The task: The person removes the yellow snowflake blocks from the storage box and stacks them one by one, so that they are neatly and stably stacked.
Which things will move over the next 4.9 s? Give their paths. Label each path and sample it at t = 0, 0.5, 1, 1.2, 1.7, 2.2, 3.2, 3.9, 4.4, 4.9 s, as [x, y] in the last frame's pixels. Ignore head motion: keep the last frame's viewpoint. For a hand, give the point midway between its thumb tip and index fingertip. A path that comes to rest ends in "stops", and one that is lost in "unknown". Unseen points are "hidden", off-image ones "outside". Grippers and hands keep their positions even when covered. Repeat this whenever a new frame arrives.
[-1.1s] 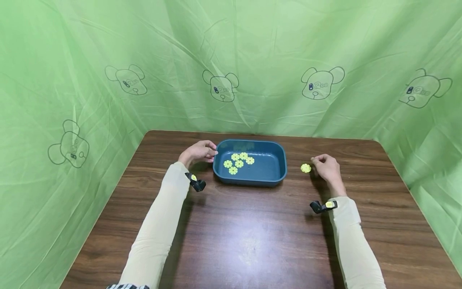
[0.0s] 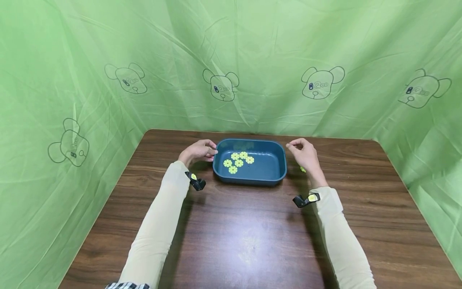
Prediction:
yellow snowflake block: [250, 160] [250, 160] [250, 160] [250, 160] [249, 160] [250, 161] [251, 153] [266, 145] [280, 146] [292, 150]
right hand: [289, 144] [266, 146] [253, 154] [251, 155] [250, 157] [252, 161] [254, 152] [271, 144] [285, 146] [299, 150]

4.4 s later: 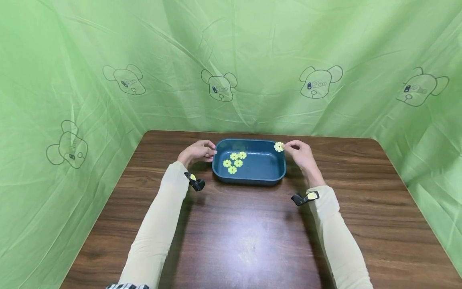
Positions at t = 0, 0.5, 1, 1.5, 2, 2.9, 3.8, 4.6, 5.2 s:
yellow snowflake block: [279, 146] [291, 149] [300, 156] [307, 162] [306, 166] stops
right hand: [284, 146] [297, 149] [306, 156] [312, 162] [312, 166] [313, 166] [312, 169] [312, 160] [291, 148]

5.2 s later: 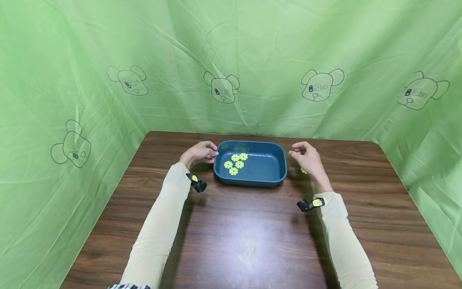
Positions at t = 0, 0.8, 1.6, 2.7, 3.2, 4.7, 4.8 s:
yellow snowflake block: [240, 165] [240, 165] [238, 164] [242, 165] [245, 158] [278, 151] [280, 151]
right hand: [292, 149] [251, 153] [240, 162] [243, 164] [248, 156] [282, 150] [284, 150]

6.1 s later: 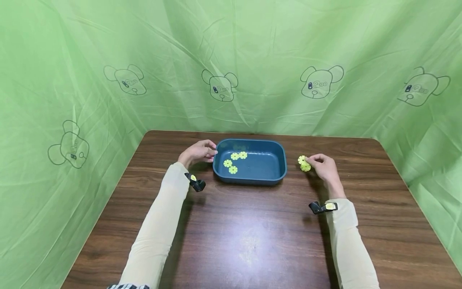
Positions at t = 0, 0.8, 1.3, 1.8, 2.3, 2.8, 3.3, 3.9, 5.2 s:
right hand: [308, 159] [313, 165] [313, 165] [314, 159] [304, 149] [279, 148] [253, 154] [236, 161] [237, 164]

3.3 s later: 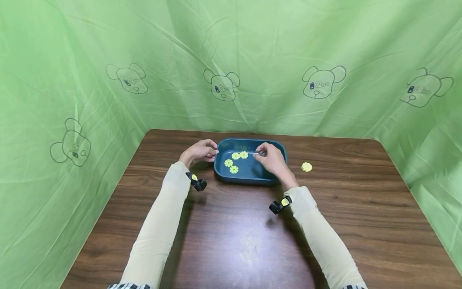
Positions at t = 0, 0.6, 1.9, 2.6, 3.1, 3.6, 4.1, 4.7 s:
yellow snowflake block: [234, 169] [234, 169] [239, 165] [256, 152] [274, 148] [289, 147] [301, 152] [310, 162]
right hand: [255, 154] [237, 162] [238, 164] [257, 150] [277, 144] [294, 145] [305, 150] [314, 159]

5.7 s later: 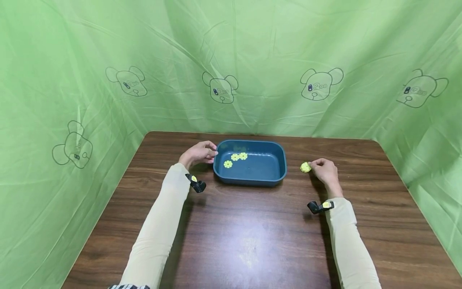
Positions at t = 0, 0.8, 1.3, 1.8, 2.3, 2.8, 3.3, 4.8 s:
right hand: [312, 165] [316, 159] [305, 149] [282, 142] [259, 144] [249, 150] [243, 154] [254, 157]

